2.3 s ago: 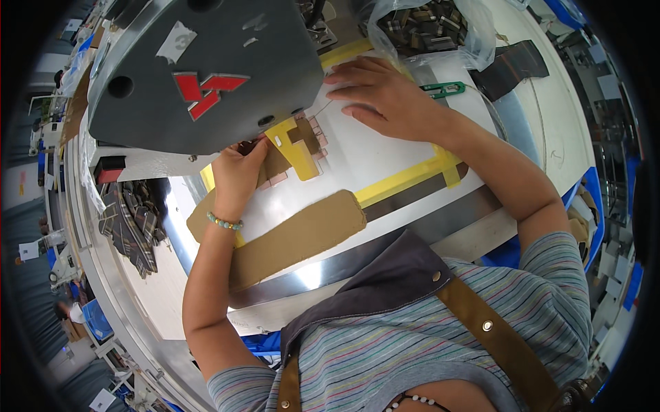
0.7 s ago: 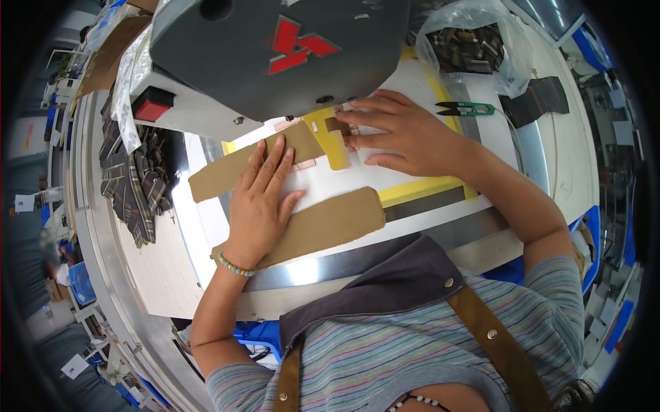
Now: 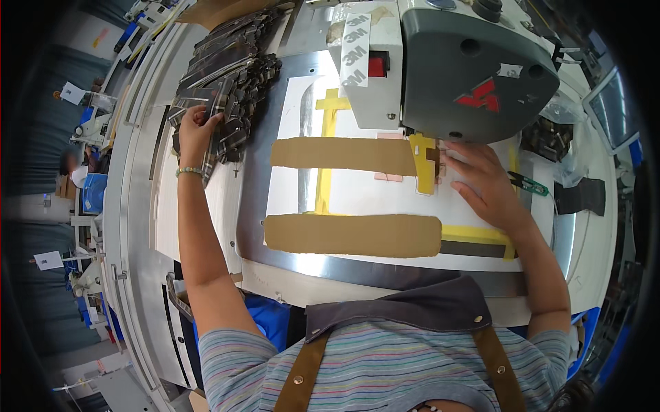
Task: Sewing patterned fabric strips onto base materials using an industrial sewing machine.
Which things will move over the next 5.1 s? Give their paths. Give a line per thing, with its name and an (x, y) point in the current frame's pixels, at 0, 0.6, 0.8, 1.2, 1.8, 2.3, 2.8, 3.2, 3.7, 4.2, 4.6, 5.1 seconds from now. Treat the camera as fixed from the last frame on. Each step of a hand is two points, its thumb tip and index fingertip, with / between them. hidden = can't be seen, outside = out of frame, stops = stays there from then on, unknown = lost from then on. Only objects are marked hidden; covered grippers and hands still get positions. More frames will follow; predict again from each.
folded plaid strip with light stripes: (213, 129) (347, 207) (367, 235) (366, 239) (346, 163) (346, 154) (375, 155) (365, 149) stops
left hand: (216, 112)/(206, 106) (339, 206)/(339, 194) (371, 239)/(372, 225) (369, 232)/(374, 226) (333, 145)/(334, 144) (340, 137)/(337, 136) (378, 142)/(376, 133) (388, 188)/(402, 160) stops
right hand: (460, 188)/(449, 161) (419, 241)/(407, 196) (411, 249)/(408, 237) (421, 257)/(413, 228) (448, 191)/(444, 169) (446, 199)/(437, 176) (446, 199)/(437, 177) (445, 196)/(437, 177) (444, 197)/(438, 175) (444, 198)/(439, 176) (443, 197)/(437, 172) (452, 194)/(448, 168)

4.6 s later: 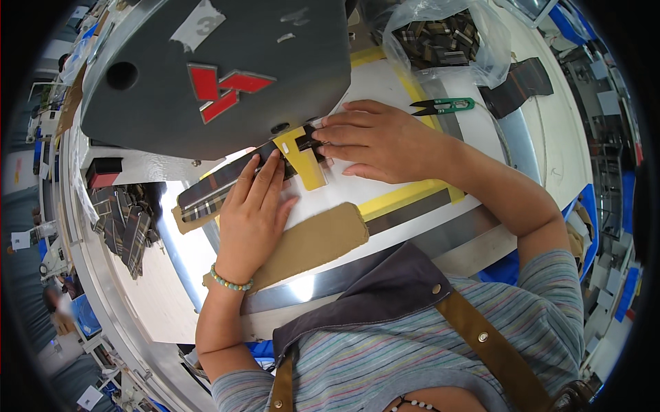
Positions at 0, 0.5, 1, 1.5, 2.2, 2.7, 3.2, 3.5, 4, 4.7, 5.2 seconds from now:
small dark fabric loop: hidden hidden hidden hidden hidden hidden hidden hidden (419, 58) (325, 202) (342, 212)
left hand: (288, 200)/(280, 162) (284, 200)/(277, 162) (280, 199)/(277, 160) (278, 196)/(276, 165) (278, 196)/(276, 162) (278, 197)/(278, 161) (280, 199)/(277, 163) (281, 199)/(279, 164) (277, 197)/(277, 163) (321, 213)/(318, 201) (327, 210)/(336, 215)
right hand: (346, 173)/(325, 152) (354, 165)/(331, 143) (349, 174)/(325, 153) (349, 175)/(326, 154) (360, 150)/(345, 133) (351, 178)/(328, 157) (350, 179)/(327, 156) (354, 171)/(330, 148) (432, 66)/(427, 57) (342, 216)/(341, 201) (373, 225)/(358, 221)

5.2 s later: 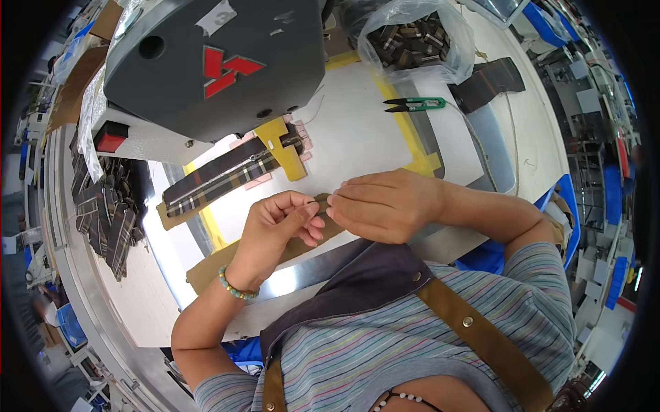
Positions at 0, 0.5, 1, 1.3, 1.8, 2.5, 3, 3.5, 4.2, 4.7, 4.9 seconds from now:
folded plaid strip with light stripes: (229, 172) (207, 177) (211, 173) stops
small dark fabric loop: (321, 203) (274, 143) (276, 141) (281, 139) (284, 136) (283, 136) (282, 140) (287, 125) (297, 131) (304, 135) (304, 135)
left hand: (307, 202)/(316, 206) (271, 176)/(270, 151) (288, 188)/(282, 146) (286, 187)/(284, 146) (288, 187)/(283, 147) (290, 189)/(286, 146) (289, 190)/(283, 147) (286, 173)/(281, 130) (284, 160)/(278, 124) (284, 185)/(282, 144) (283, 263)/(299, 213)
right hand: (351, 214)/(336, 208) (311, 151)/(304, 147) (311, 150)/(307, 146) (317, 156)/(304, 145) (325, 155)/(308, 127) (324, 165)/(302, 142) (324, 165)/(302, 143) (323, 142)/(313, 110) (321, 128)/(310, 101) (346, 162)/(329, 136) (452, 116)/(444, 109)

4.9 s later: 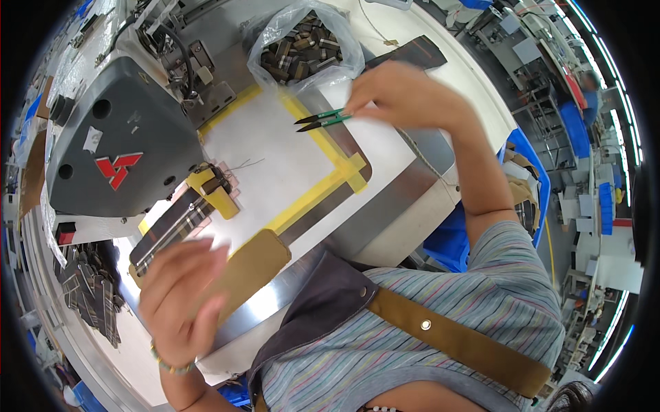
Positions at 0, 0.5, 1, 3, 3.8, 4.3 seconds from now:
wide dark plaid strip: (415, 54) (394, 64) (397, 63) (393, 66) (280, 119) (319, 81)
right hand: (358, 115)/(349, 111) (385, 81)/(373, 69) (383, 82)/(371, 65) (404, 52)/(400, 54) (288, 145)/(272, 106) (318, 50)/(308, 40)

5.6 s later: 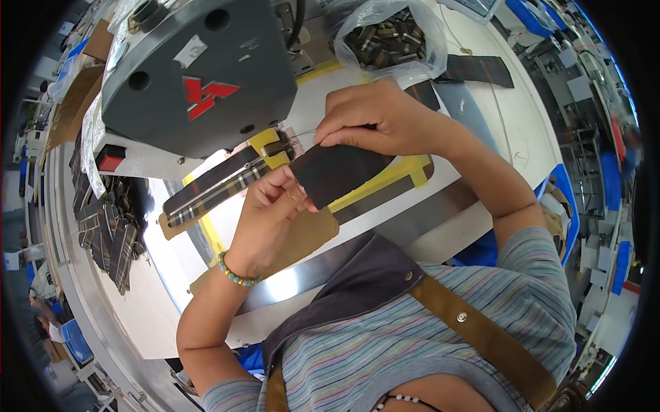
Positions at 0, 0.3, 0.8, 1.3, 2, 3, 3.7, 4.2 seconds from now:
wide dark plaid strip: (361, 154) (379, 162) (555, 34) (367, 111) stops
wide dark plaid strip: hidden (308, 175) (379, 177) (386, 217) (344, 212) stops
left hand: (301, 184)/(310, 180) (312, 184)/(314, 184) (336, 209)/(331, 201) (318, 236)/(334, 211) (290, 186)/(286, 151) stops
right hand: (330, 150)/(319, 139) (337, 195)/(312, 176) unknown

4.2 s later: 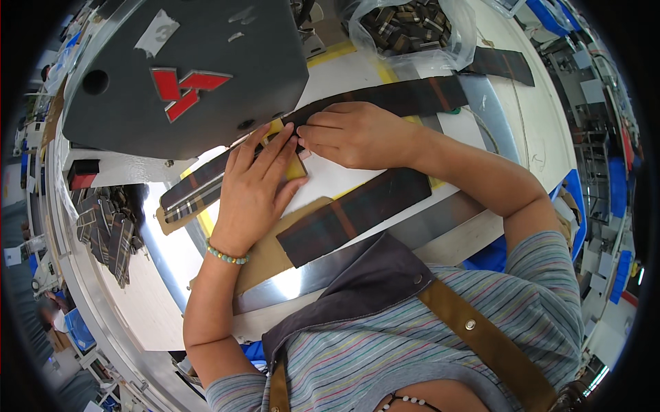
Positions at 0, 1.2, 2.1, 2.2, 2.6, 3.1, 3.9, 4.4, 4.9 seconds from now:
wide dark plaid strip: (384, 98) (381, 90) (379, 73) (384, 72) (379, 73) (390, 94) (382, 92) stops
left hand: (301, 181)/(293, 141) (270, 173)/(280, 143) (248, 149)/(264, 123) (244, 149)/(250, 132) (246, 117)/(240, 113) (263, 145)/(267, 142) (276, 133)/(269, 143) (280, 147)/(275, 142) (289, 167)/(293, 138)
right hand: (326, 150)/(309, 141) (330, 145)/(305, 141) (317, 119)/(302, 111) (324, 109)/(310, 99) (324, 120)/(304, 110) (329, 138)/(314, 101) (333, 146)/(306, 142) (334, 148)/(307, 144) (337, 150)/(304, 137)

